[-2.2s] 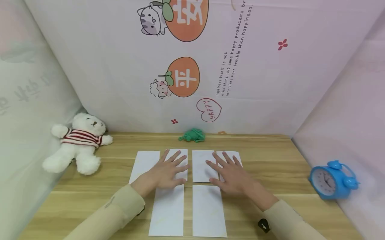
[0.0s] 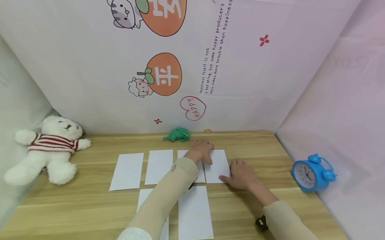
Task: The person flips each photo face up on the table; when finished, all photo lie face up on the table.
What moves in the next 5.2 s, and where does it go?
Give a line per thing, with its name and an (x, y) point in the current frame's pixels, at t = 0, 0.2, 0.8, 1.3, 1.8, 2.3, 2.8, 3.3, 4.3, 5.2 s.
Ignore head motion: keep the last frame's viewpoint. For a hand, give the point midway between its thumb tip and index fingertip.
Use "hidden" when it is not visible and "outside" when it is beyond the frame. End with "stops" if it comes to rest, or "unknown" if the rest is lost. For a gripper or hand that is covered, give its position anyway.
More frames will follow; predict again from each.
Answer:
left hand: (216, 155) (217, 154) (217, 155) (217, 153) (217, 151) (218, 147) (223, 142) (221, 140) (212, 146) (217, 159)
right hand: (230, 174) (230, 174) (231, 174) (232, 175) (229, 173) (230, 168) (225, 169) (224, 168) (223, 167) (224, 172)

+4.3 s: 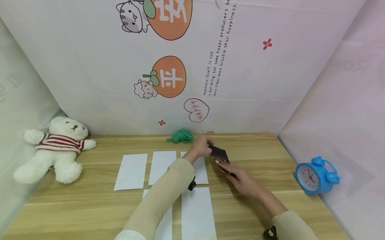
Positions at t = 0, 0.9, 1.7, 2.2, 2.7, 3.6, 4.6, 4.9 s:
photo of a sunset: (199, 169) (199, 169) (199, 169) (199, 169) (199, 169) (199, 169) (189, 166) (189, 166)
left hand: (215, 147) (220, 160) (219, 160) unknown
right hand: (226, 169) (227, 173) (225, 177) (225, 180) (225, 179) (203, 171) (200, 174) (201, 174)

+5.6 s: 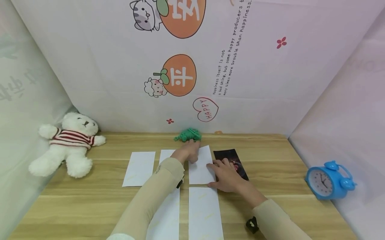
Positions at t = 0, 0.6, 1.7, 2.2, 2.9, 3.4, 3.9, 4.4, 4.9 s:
left hand: (201, 152) (206, 147) (212, 144) (209, 144) (206, 139) (200, 141) (199, 146) (201, 153) (201, 158)
right hand: (211, 175) (212, 173) (212, 172) (210, 170) (212, 167) (208, 166) (206, 169) (205, 171) (205, 174)

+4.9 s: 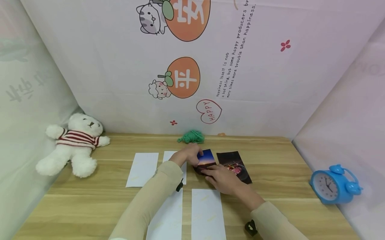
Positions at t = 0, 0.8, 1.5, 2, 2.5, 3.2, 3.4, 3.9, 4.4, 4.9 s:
family portrait photo: (183, 171) (183, 171) (183, 171) (183, 171) (183, 171) (183, 171) (183, 171) (183, 171) (161, 170) (164, 169)
left hand: (204, 159) (205, 160) (205, 160) (205, 160) (204, 159) (181, 152) (177, 155) (177, 155) (177, 156) (184, 152)
right hand: (208, 175) (207, 178) (207, 178) (207, 179) (207, 177) (190, 175) (182, 177) stops

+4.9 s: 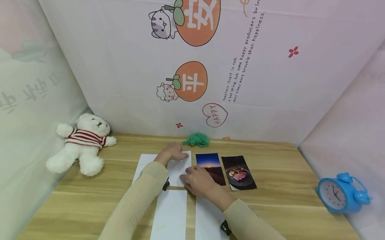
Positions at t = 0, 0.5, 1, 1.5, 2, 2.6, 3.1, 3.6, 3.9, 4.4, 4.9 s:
family portrait photo: (179, 169) (181, 169) (181, 169) (182, 167) (184, 165) (183, 161) (178, 159) (178, 161) (177, 164) (178, 166) (178, 168)
left hand: (189, 154) (191, 153) (189, 147) (185, 142) (184, 143) (183, 141) (180, 142) (177, 147) (176, 151) (178, 160) (177, 162)
right hand: (187, 182) (188, 183) (190, 180) (190, 174) (190, 165) (186, 167) (183, 168) (180, 172) (180, 175) (181, 178) (182, 180)

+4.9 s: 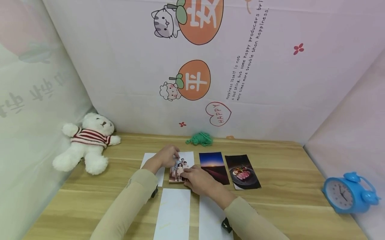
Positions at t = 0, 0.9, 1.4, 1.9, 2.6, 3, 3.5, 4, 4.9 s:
photo with white back: (159, 173) (159, 173) (159, 173) (159, 173) (159, 173) (159, 173) (148, 168) stops
left hand: (181, 161) (181, 161) (181, 161) (176, 156) (156, 157) (157, 158) (157, 157) (155, 156) (159, 147)
right hand: (186, 179) (185, 180) (185, 180) (180, 179) (163, 187) (163, 187) (163, 188) (162, 183) (160, 177)

